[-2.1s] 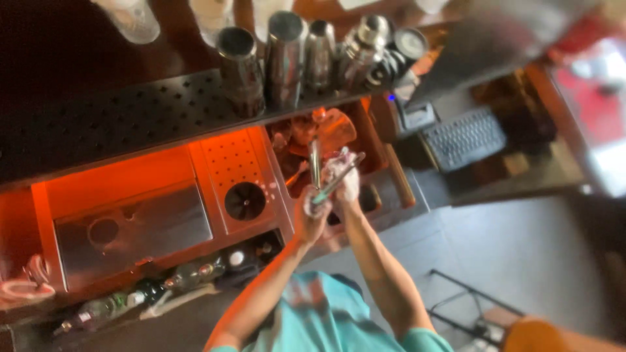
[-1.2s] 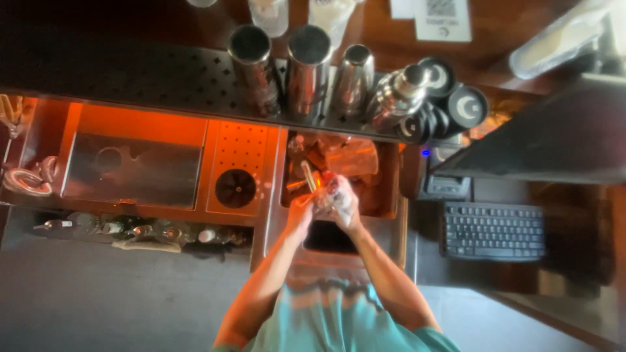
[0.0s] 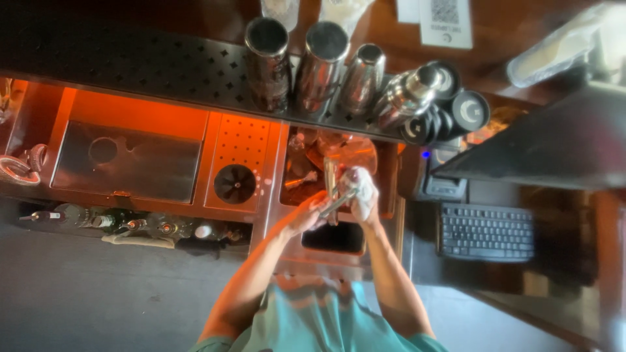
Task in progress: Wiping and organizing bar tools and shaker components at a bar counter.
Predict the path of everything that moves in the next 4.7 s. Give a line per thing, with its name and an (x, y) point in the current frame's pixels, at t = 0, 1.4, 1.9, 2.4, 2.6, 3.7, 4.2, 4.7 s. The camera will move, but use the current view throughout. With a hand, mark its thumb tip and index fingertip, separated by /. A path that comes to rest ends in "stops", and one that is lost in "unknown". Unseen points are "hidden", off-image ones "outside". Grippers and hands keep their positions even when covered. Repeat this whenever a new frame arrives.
bunch of metal tongs: (333, 196) (335, 199) (321, 174) (326, 181) (325, 178) (330, 190) (333, 197) (325, 186)
soapy dark red sponge: (355, 183) (360, 178) (335, 185) (355, 171) (353, 172) (384, 162) (359, 176) (371, 186)
left hand: (328, 200)/(338, 202) (324, 205)/(325, 195) (322, 180)/(334, 181) (328, 184)/(333, 193) (325, 185)/(329, 193) (322, 202)/(324, 206) (327, 205)/(326, 210) (319, 200)/(319, 203)
right hand: (351, 183)/(350, 171) (365, 174)/(356, 167) (331, 188)/(333, 176) (347, 170)/(348, 168) (344, 176)/(346, 174) (381, 158)/(381, 158) (350, 175)/(351, 167) (368, 181)/(368, 173)

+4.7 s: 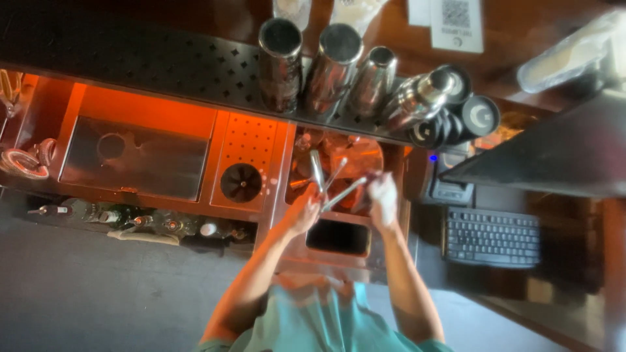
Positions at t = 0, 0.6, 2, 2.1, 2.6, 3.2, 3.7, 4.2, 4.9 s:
bunch of metal tongs: (330, 186) (298, 174) (332, 167) (333, 169) (335, 189) (328, 189) (327, 193) (318, 171) (336, 174)
soapy dark red sponge: (377, 186) (327, 206) (345, 177) (349, 175) (364, 159) (366, 170) (362, 175) (354, 181) (348, 175)
left hand: (324, 199)/(323, 202) (304, 177)/(308, 172) (324, 197)/(331, 202) (329, 200)/(335, 204) (325, 206)/(334, 210) (321, 211)/(329, 214) (316, 212)/(323, 214) (304, 192)/(303, 181) (319, 200)/(320, 185)
right hand: (374, 181)/(374, 173) (335, 196)/(324, 193) (334, 185)/(335, 171) (340, 180)/(341, 166) (354, 168)/(354, 158) (378, 163)/(363, 161) (361, 171)/(355, 164) (361, 171)/(351, 171) (338, 173)/(336, 164)

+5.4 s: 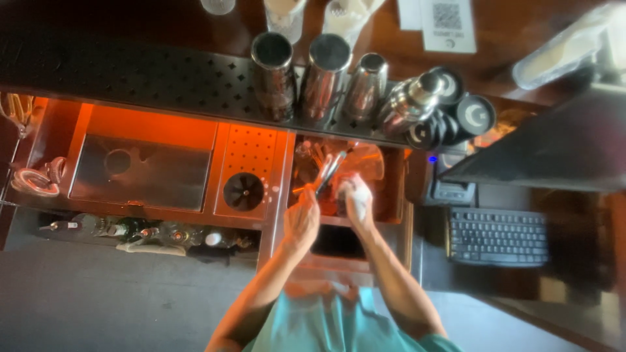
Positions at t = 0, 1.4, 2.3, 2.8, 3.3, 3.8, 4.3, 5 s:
bunch of metal tongs: (326, 174) (334, 188) (315, 185) hidden hidden hidden hidden hidden
soapy dark red sponge: (348, 191) (366, 163) (367, 201) (370, 210) (326, 203) (305, 215) (321, 231) (263, 253)
bunch of long bar spoons: hidden hidden hidden hidden outside outside (24, 204) (28, 243)
left hand: (312, 199)/(309, 187) (318, 213)/(318, 210) (316, 197)/(310, 203) (301, 205)/(300, 185) (233, 248)/(234, 240) (62, 292)/(58, 287) (38, 202)/(25, 204) (49, 232)/(54, 234)
right hand: (338, 186)/(333, 180) (367, 166)/(366, 163) (362, 192)/(362, 191) (363, 204)/(363, 205) (319, 198)/(319, 199) (300, 210)/(299, 210) (318, 222)/(318, 219) (259, 240)/(261, 235)

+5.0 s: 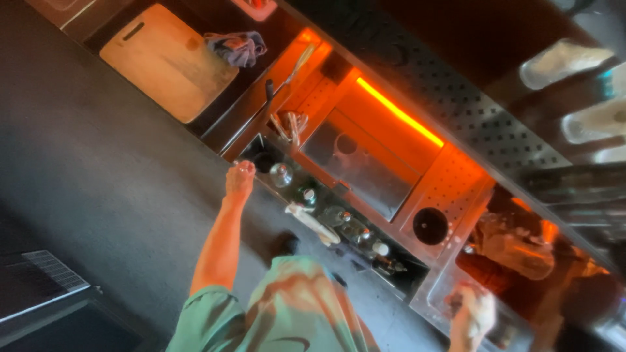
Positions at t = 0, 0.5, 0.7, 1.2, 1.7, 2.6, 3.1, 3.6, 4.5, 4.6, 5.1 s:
soapy dark red sponge: (463, 302) (443, 278) (449, 275) (529, 280) (519, 272) (531, 279) (514, 268) (573, 285) (562, 280) (561, 277) (584, 297)
bunch of long bar spoons: (243, 167) (242, 209) (367, 253) (520, 295) (514, 275) (512, 291) (479, 278) (495, 272) (488, 274) (488, 273) (493, 283)
left hand: (250, 163)/(250, 166) (244, 199)/(251, 197) (350, 233)/(358, 237) (494, 279)/(497, 286) (454, 250)/(452, 245) (464, 284)/(456, 283) (471, 270)/(470, 272) (484, 273)/(481, 271) (476, 269)/(472, 273) (474, 266)/(471, 274) (484, 279)/(474, 283)
right hand: (465, 289)/(464, 284) (445, 270)/(441, 265) (451, 270)/(445, 263) (546, 277)/(535, 283) (537, 263)/(530, 272) (536, 261)/(535, 272) (522, 253)/(514, 266) (592, 285)/(579, 280) (565, 276)/(568, 272) (562, 274)/(565, 270) (557, 282)/(558, 276)

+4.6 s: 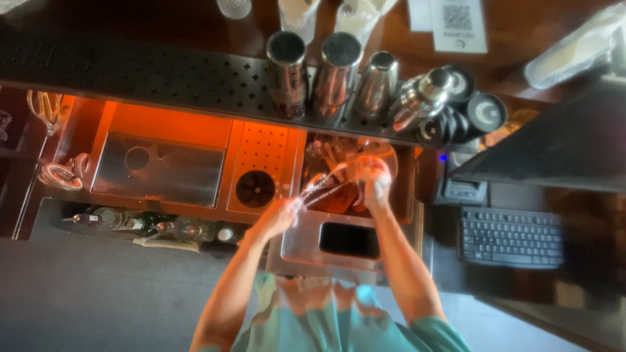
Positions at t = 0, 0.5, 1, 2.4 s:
soapy dark red sponge: (369, 170) (383, 178) (351, 204) (379, 198)
bunch of long bar spoons: (297, 204) (299, 212) (290, 221) (277, 194)
left hand: (299, 203)/(304, 211) (304, 210)/(307, 218) (308, 218)/(307, 223) (283, 196)/(280, 201)
right hand: (366, 167)/(370, 162) (356, 178)/(356, 172) (353, 198)/(346, 189) (382, 182)/(373, 189)

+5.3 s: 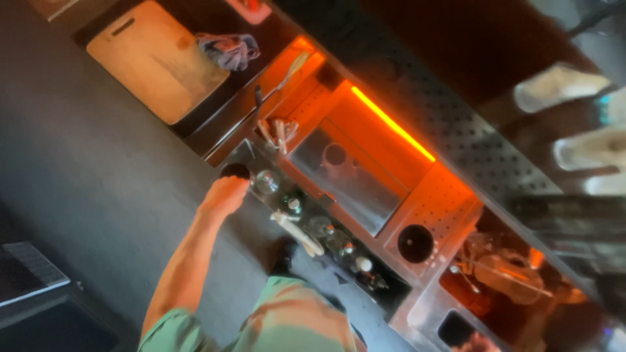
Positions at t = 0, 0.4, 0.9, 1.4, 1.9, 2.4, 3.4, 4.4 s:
soapy dark red sponge: hidden (497, 336) outside (535, 347) (529, 319) (530, 318) (535, 329) (544, 335)
small steel shaker tin: (236, 176) (382, 272) (491, 312) (516, 312) (494, 295) (510, 297) (526, 303) (520, 307)
left hand: (239, 194)/(242, 191) (370, 292)/(372, 288) (489, 317)/(487, 317) (506, 287)/(511, 302) (490, 270)/(503, 280) (496, 276)/(493, 277) (529, 285)/(525, 272) (521, 296)/(521, 290)

